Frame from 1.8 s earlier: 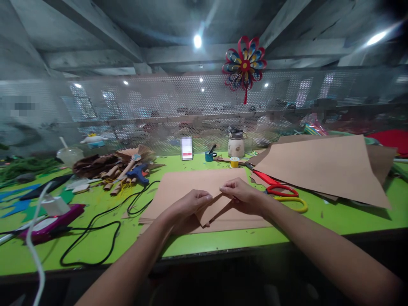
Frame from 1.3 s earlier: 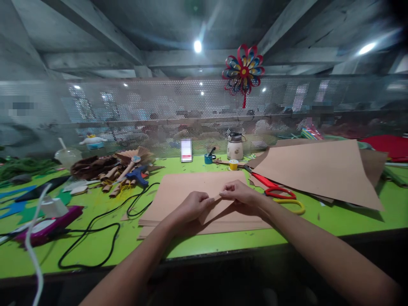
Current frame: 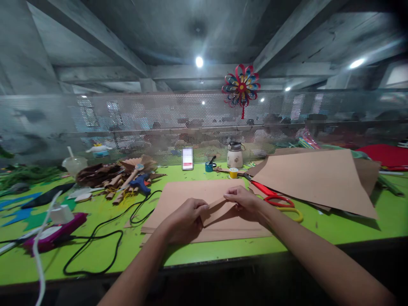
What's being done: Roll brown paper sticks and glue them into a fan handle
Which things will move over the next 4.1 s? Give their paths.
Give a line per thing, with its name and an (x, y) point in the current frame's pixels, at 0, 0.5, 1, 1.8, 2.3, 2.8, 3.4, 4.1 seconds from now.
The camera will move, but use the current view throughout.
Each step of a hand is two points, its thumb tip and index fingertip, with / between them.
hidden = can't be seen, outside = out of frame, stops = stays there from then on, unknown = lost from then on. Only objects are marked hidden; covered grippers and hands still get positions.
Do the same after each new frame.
small piece of brown paper: (217, 211) (217, 215) (216, 216) (217, 207) (218, 214) (212, 203) (215, 213) (211, 218)
left hand: (211, 209)/(208, 218) (208, 210)/(203, 219) (211, 202)/(203, 209) (207, 194)/(203, 199) (216, 205)/(217, 209) (203, 189)/(205, 191) (211, 208)/(210, 213) (210, 215)/(207, 214)
right hand: (223, 197)/(229, 200) (221, 208)/(227, 212) (221, 210)/(227, 214) (224, 192)/(225, 201) (221, 212)/(215, 209) (221, 203)/(222, 207) (218, 211)/(218, 212) (214, 214)/(215, 215)

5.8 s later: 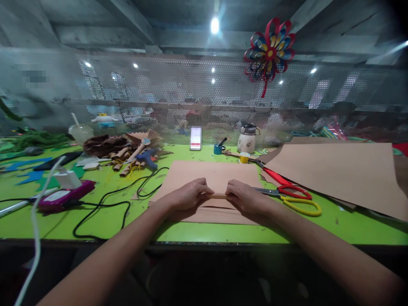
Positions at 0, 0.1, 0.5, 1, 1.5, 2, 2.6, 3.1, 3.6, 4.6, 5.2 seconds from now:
left hand: (213, 195)/(216, 199) (213, 195)/(215, 198) (212, 194)/(214, 199) (211, 194)/(209, 200) (213, 187)/(212, 198) (213, 202)/(212, 203) (216, 202)/(214, 205) (218, 198)/(214, 199) unknown
right hand: (228, 197)/(229, 201) (230, 197)/(231, 201) (235, 200)/(235, 202) (235, 201)/(236, 206) (230, 202)/(230, 205) (231, 201)/(234, 209) (228, 203)/(227, 206) (226, 215)/(220, 200) (228, 193)/(229, 199) (225, 201)/(225, 207) (223, 196)/(226, 206)

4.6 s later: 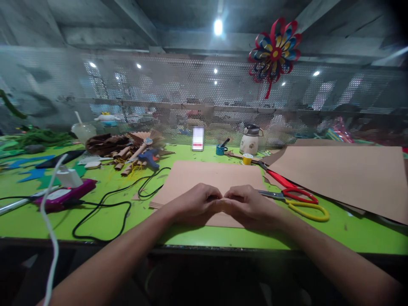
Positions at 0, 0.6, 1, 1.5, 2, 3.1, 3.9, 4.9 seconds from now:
small piece of brown paper: (222, 202) (220, 200) (221, 198) (222, 194) (227, 191) (233, 200) (227, 192) (221, 198)
left hand: (226, 204)/(223, 209) (215, 198)/(213, 203) (213, 196)/(206, 204) (212, 194)/(204, 201) (225, 198)/(228, 194) (226, 193)/(231, 202) (226, 196)/(232, 201) (213, 195)/(218, 197)
right hand: (228, 203)/(229, 209) (227, 198)/(229, 209) (232, 196)/(234, 204) (236, 186)/(241, 191) (232, 190)/(239, 195) (237, 184)/(231, 184) (229, 195)/(227, 201) (233, 196)/(230, 199)

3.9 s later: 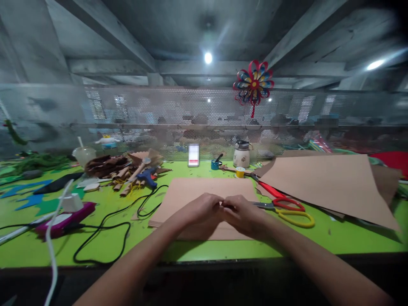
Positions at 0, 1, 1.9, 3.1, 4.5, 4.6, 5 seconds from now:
small piece of brown paper: (222, 206) (217, 212) (219, 214) stops
left hand: (221, 210)/(227, 214) (209, 210)/(214, 211) (219, 212)/(217, 213) (216, 210)/(217, 217) (214, 212)/(213, 219) (215, 212)/(215, 219) (218, 215)/(216, 223)
right hand: (224, 209)/(223, 215) (227, 210)/(226, 213) (221, 213)/(223, 213) (230, 213)/(230, 218) (232, 214)/(231, 218) unknown

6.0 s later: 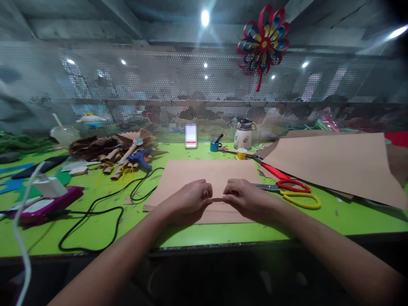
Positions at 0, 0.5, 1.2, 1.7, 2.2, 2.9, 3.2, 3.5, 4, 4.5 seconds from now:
left hand: (212, 199)/(209, 200) (215, 201)/(213, 200) (213, 197)/(207, 201) (212, 197)/(208, 197) (215, 194)/(212, 198) (219, 197)/(211, 201) (219, 196)/(216, 199) (219, 195)/(215, 201) (219, 195)/(222, 197) (218, 195)/(213, 200)
right hand: (225, 197)/(227, 202) (225, 200)/(228, 202) (227, 198)/(227, 198) (226, 199)/(229, 197) (225, 194)/(225, 191) (224, 196)/(226, 198) (224, 194)/(223, 197) (226, 195)/(224, 198) (224, 197)/(222, 199) (226, 198)/(227, 202)

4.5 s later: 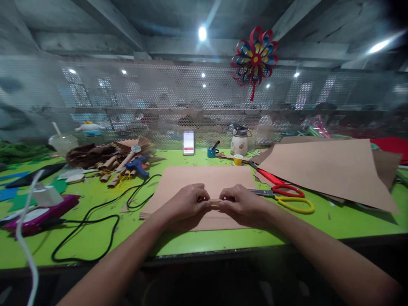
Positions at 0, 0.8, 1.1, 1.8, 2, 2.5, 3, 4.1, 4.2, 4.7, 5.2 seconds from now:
small piece of brown paper: (215, 204) (213, 202) (213, 202) (214, 201) (214, 202) (215, 202) (218, 201) (212, 196) (210, 195) (213, 193) (217, 192)
left hand: (214, 202)/(210, 207) (207, 201)/(202, 208) (205, 200)/(203, 205) (206, 200)/(206, 204) (206, 201)/(205, 203) (210, 201)/(208, 205) unknown
right hand: (222, 204)/(224, 208) (222, 202)/(224, 208) (226, 200)/(225, 207) (223, 198)/(229, 205) (223, 199)/(230, 205) (222, 199)/(231, 204) (222, 199)/(230, 203) (212, 198)/(218, 200) (210, 197)/(214, 200) (219, 195)/(220, 198) (221, 193)/(224, 195)

